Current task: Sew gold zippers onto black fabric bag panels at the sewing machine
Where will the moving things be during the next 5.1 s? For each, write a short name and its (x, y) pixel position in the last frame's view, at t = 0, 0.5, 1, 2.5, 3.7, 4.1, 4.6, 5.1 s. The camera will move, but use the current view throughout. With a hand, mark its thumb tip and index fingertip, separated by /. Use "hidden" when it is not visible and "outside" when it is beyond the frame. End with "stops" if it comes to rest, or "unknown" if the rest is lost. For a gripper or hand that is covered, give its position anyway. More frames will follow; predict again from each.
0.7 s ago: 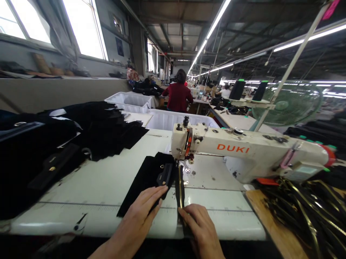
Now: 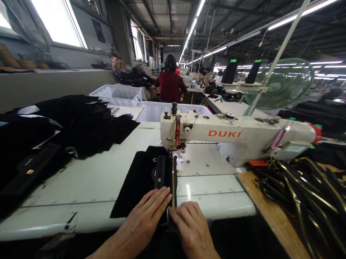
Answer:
black fabric bag panel: (143, 181) (144, 181) (147, 165) (148, 166) (148, 153) (148, 149) (147, 146) (147, 144)
single gold zipper on black tape: (173, 189) (173, 187) (172, 173) (173, 179) (171, 171) (172, 162) stops
left hand: (151, 212)/(173, 198) (163, 219)/(178, 199) (166, 191)/(179, 182) (169, 207)/(178, 183) (162, 190)/(173, 166) (165, 176)/(175, 165) (165, 174)/(174, 159) (165, 173)/(173, 158)
right hand: (176, 216)/(168, 210) (186, 176)/(172, 169) (183, 167)/(172, 159) (178, 158)/(179, 159) (181, 168)/(171, 162) (179, 171)/(168, 167) (180, 168)/(171, 160) (180, 167)/(171, 159)

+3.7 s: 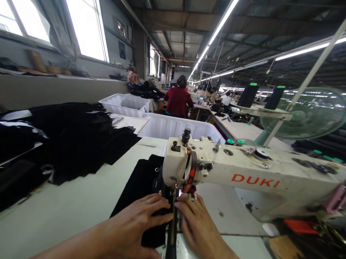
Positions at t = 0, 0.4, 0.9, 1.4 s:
black fabric bag panel: (143, 189) (145, 182) (145, 175) (145, 174)
single gold zipper on black tape: (172, 223) (174, 207) (174, 202) (174, 203)
left hand: outside/(176, 216) (162, 235)/(178, 215) (162, 227)/(177, 202) (163, 225)/(176, 200)
right hand: (186, 217)/(173, 205) (183, 225)/(168, 216) (185, 217)/(173, 202) (185, 216)/(173, 201)

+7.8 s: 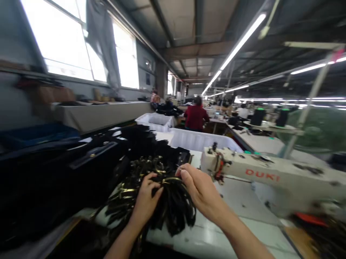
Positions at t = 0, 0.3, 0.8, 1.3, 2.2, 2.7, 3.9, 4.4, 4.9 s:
bundle of gold zippers: (154, 194) (144, 197) (146, 193) (144, 195) (145, 195) (144, 194) (149, 197) (151, 193) (147, 199)
pink-handled thread snips: (180, 170) (157, 184) (155, 183) (154, 182) (160, 186) (159, 187) hidden hidden hidden
black fabric tie strip: hidden hidden hidden hidden hidden hidden (132, 235) outside hidden
left hand: (164, 184)/(163, 179) (156, 189)/(158, 193) (153, 190)/(155, 194) (152, 194)/(154, 198) (152, 199)/(152, 202) (155, 197)/(154, 200) (132, 222)/(130, 228) unknown
right hand: (178, 171)/(175, 180) (163, 185)/(167, 187) (166, 185)/(164, 190) (161, 183)/(165, 185) (163, 189)/(165, 185) (168, 188)/(163, 190) (160, 207)/(155, 184) (160, 200)/(156, 183) (162, 201)/(157, 183)

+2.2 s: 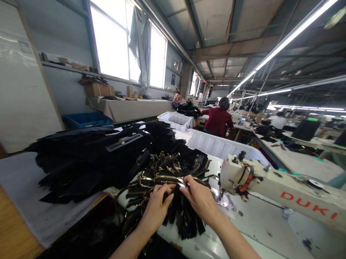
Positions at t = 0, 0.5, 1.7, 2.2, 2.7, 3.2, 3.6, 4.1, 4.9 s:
bundle of gold zippers: (165, 189) (165, 187) (168, 192) (170, 188) (166, 193) (167, 192) (171, 182) stops
pink-handled thread snips: (182, 184) (181, 184) hidden hidden hidden (222, 208) (262, 231) (268, 238) (268, 238)
black fabric tie strip: hidden hidden (152, 222) outside hidden hidden hidden hidden hidden
left hand: (171, 194)/(171, 197) (174, 193)/(173, 196) (154, 210)/(151, 215) outside outside (169, 219)/(175, 210) (173, 201)/(179, 198) (171, 210)/(179, 206) (170, 191)/(181, 195)
right hand: (182, 188)/(184, 185) (188, 188)/(183, 189) (177, 205)/(175, 180) (178, 198)/(176, 180) (180, 199)/(176, 180) (214, 220)/(220, 203) (257, 229)/(258, 223) (182, 213)/(185, 204) (181, 199)/(176, 199)

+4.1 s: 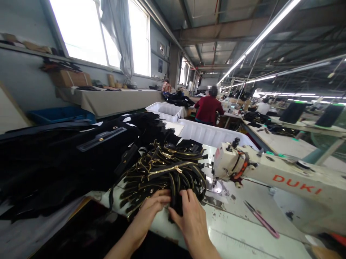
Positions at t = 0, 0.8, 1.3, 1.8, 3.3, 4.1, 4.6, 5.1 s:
left hand: (164, 207)/(173, 202) (162, 188)/(174, 190) (165, 193)/(174, 191) (167, 197)/(171, 196) (158, 204)/(166, 202) (164, 199)/(168, 207) (168, 203)/(170, 208) (170, 202)/(173, 204)
right hand: (176, 207)/(179, 197) (174, 194)/(169, 194) (177, 190)/(173, 192) (162, 224)/(160, 227) (169, 210)/(164, 199) (184, 196)/(180, 193) (175, 214)/(171, 213) (190, 182)/(187, 186)

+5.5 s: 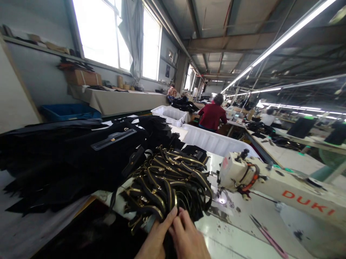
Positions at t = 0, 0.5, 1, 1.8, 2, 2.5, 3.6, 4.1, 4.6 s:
left hand: (175, 209)/(175, 215) (175, 206)/(177, 216) (178, 210)/(177, 209) (177, 216)/(178, 218) (175, 217)/(174, 223) (173, 211)/(174, 216) (173, 220)/(168, 211) (176, 213)/(173, 218) (172, 214)/(171, 210)
right hand: (179, 219)/(178, 224) (192, 182)/(188, 183) (184, 217)/(178, 215) (188, 227)/(185, 221) (178, 248)/(175, 234) (183, 219)/(181, 217) (177, 233)/(172, 239) (178, 210)/(178, 206) (180, 201)/(176, 193)

